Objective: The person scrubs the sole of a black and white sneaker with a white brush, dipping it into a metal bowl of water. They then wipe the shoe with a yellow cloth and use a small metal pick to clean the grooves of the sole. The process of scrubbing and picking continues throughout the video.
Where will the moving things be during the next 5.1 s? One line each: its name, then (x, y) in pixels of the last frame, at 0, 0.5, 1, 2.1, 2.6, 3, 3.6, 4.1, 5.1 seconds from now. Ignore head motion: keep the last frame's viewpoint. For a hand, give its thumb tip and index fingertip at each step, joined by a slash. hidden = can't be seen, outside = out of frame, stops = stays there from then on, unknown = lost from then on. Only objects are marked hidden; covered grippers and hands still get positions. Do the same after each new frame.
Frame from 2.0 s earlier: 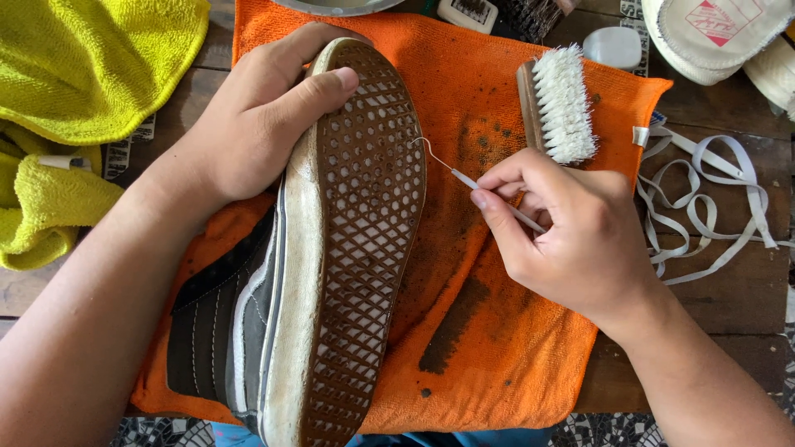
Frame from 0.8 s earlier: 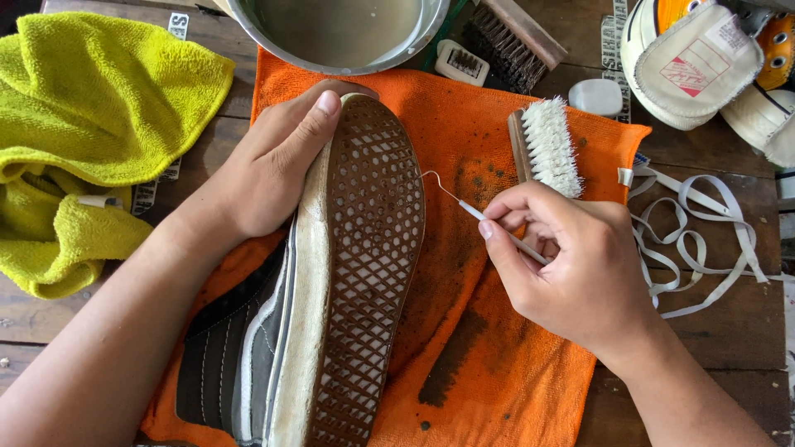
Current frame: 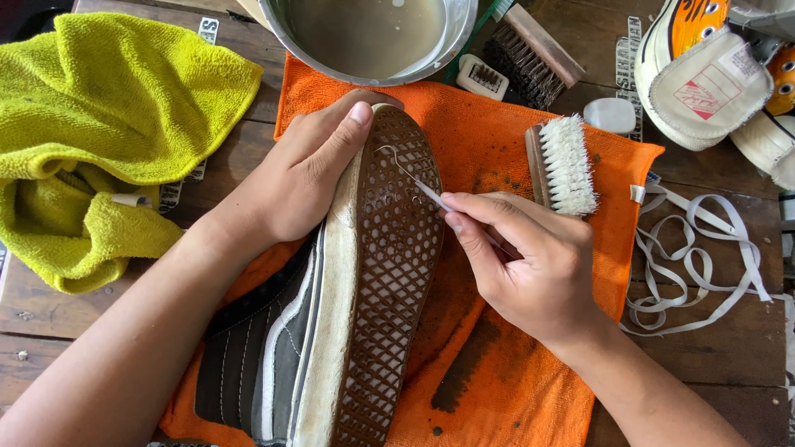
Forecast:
black and white high-top sneaker: (338, 296) (337, 294) (338, 295) (349, 295) (358, 292) stops
thin metal hooked pick: (462, 219) (461, 219) (455, 220) (482, 201) (487, 208) (484, 207) stops
left hand: (368, 105)/(359, 154) (370, 103)/(365, 152) (370, 105)/(368, 154) (393, 118)/(421, 109) (393, 116)/(431, 115) stops
right hand: (454, 209)/(447, 197) (452, 210)/(444, 198) (451, 216)/(443, 205) (482, 192)/(477, 182) (486, 197)/(480, 188) (484, 196)/(479, 186) (477, 196)/(474, 189) (482, 194)/(477, 184) (478, 197)/(471, 187)

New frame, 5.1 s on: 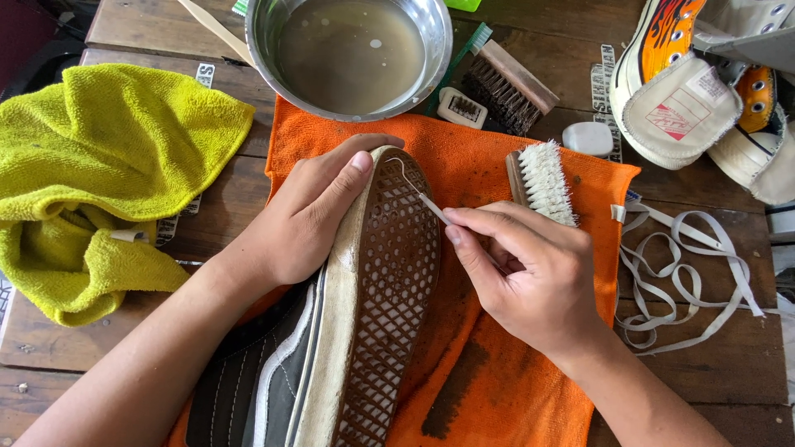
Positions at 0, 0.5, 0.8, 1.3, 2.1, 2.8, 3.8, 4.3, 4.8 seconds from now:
black and white high-top sneaker: (338, 323) (336, 324) (338, 323) (338, 322) (328, 329) (321, 337) (326, 343) stops
thin metal hooked pick: (460, 231) (460, 232) (477, 233) (494, 239) (506, 341) stops
white-bristled wooden scrub brush: (539, 187) (539, 187) (539, 187) (539, 187) (539, 187) (578, 189) (380, 29) (377, 39) (381, 35)
left hand: (365, 153)/(407, 148) (367, 152)/(409, 147) (368, 153)/(407, 151) (365, 155)/(401, 155) (376, 165)/(387, 180) (373, 164)/(363, 191) (363, 168)/(383, 170) (364, 168)/(384, 171) (364, 169)/(378, 177)
right hand: (453, 224)/(446, 215) (453, 222)/(448, 213) (471, 223)/(467, 214) (492, 229)/(484, 224) (563, 256)/(582, 174) (548, 257)/(610, 118) (384, 85)/(421, 12) (371, 91)/outside (375, 86)/outside

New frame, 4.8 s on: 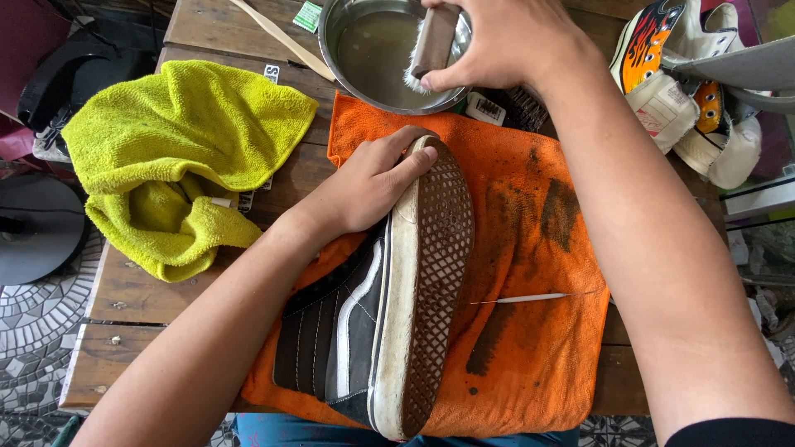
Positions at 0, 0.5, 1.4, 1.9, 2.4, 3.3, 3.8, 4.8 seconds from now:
white-bristled wooden scrub brush: (431, 47) (469, 50) (440, 47) (427, 46) (441, 52) (473, 65) (473, 64) (490, 104)
left hand: (434, 147)/(432, 159) (437, 146)/(431, 162) (435, 146)/(433, 154) (434, 146)/(431, 156) (434, 147)/(429, 158) (432, 150)/(427, 118) stops
right hand: (426, 87)/(431, 1) (495, 88)/(474, 15) unknown

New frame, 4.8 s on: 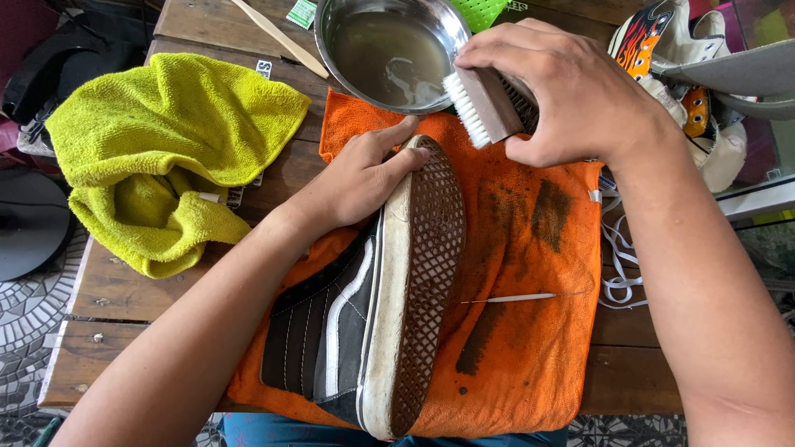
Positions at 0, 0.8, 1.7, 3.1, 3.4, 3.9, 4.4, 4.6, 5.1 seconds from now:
white-bristled wooden scrub brush: (482, 104) (423, 44) (424, 28) (472, 88) (491, 130) (479, 194) (461, 181) (468, 182) (459, 191)
left hand: (424, 150)/(423, 119) (424, 149)/(426, 121) (426, 151)/(422, 115) (423, 148)/(420, 118) (427, 148)/(423, 117) (426, 132)/(399, 174) (430, 132)/(388, 173) stops
right hand: (509, 137)/(458, 64) (426, 79)/(420, 2) (437, 77)/outside (496, 128)/(464, 52) (511, 169)/(481, 98) (495, 242)/(492, 157) (469, 233)/(473, 157) (471, 222)/(474, 157) (461, 242)/(469, 163)

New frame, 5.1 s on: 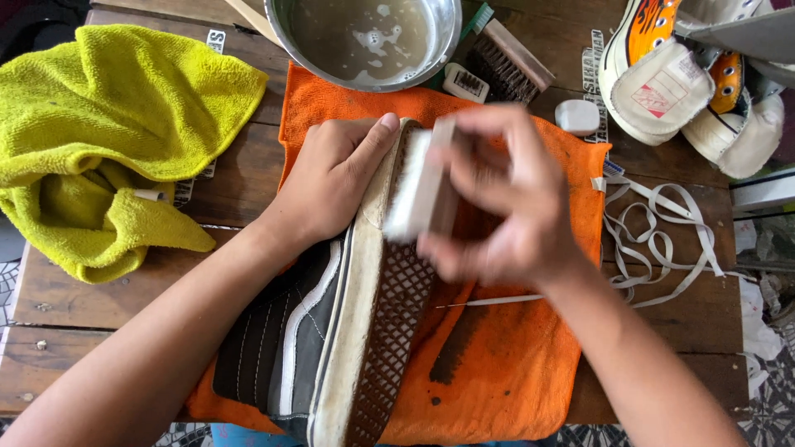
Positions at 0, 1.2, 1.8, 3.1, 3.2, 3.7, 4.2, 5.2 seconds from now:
white-bristled wooden scrub brush: (421, 185) (432, 198) (431, 215) (436, 172) (425, 202) (439, 162) (433, 166) (456, 175)
left hand: (398, 115)/(352, 161) (402, 120)/(363, 166) (402, 123)/(364, 167) (403, 122)/(368, 167) (405, 123)/(371, 169) (405, 121)/(364, 164) (404, 123)/(369, 173) (407, 123)/(362, 166)
right hand: (423, 247)/(433, 151) (428, 251)/(437, 169) (425, 273)/(433, 188) (440, 220)/(441, 147) (429, 243)/(435, 164) (441, 217)/(447, 142) (434, 233)/(442, 153) (452, 238)/(460, 172)

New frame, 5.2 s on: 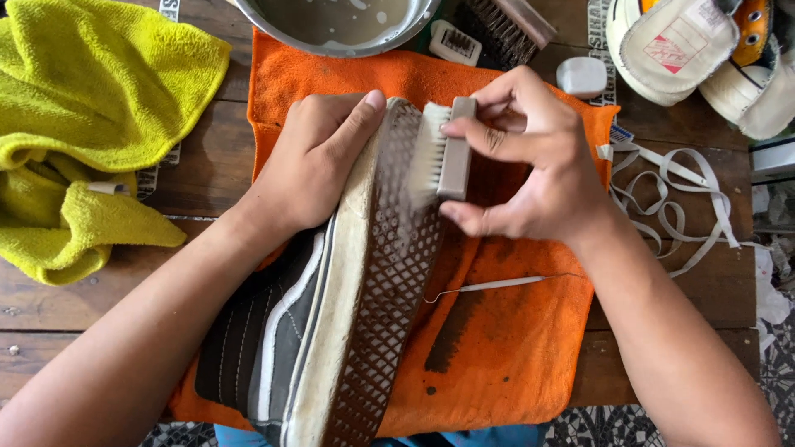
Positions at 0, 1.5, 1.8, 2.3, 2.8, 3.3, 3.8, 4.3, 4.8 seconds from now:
white-bristled wooden scrub brush: (442, 150) (443, 215) (440, 243) (440, 226) (409, 267) (390, 315) (390, 255) (390, 236) (400, 194)
left hand: (383, 93)/(337, 144) (387, 97)/(326, 140) (384, 98)/(327, 142) (380, 93)/(322, 141) (381, 95)/(322, 137) (382, 95)/(325, 139) stops
right hand: (440, 220)/(445, 147) (447, 288)/(471, 215) (450, 289)/(467, 222) (441, 291)/(464, 228) (413, 331)/(435, 259) (391, 374)/(411, 292) (388, 335)/(412, 255) (386, 299)/(404, 216) (395, 271)/(412, 197)

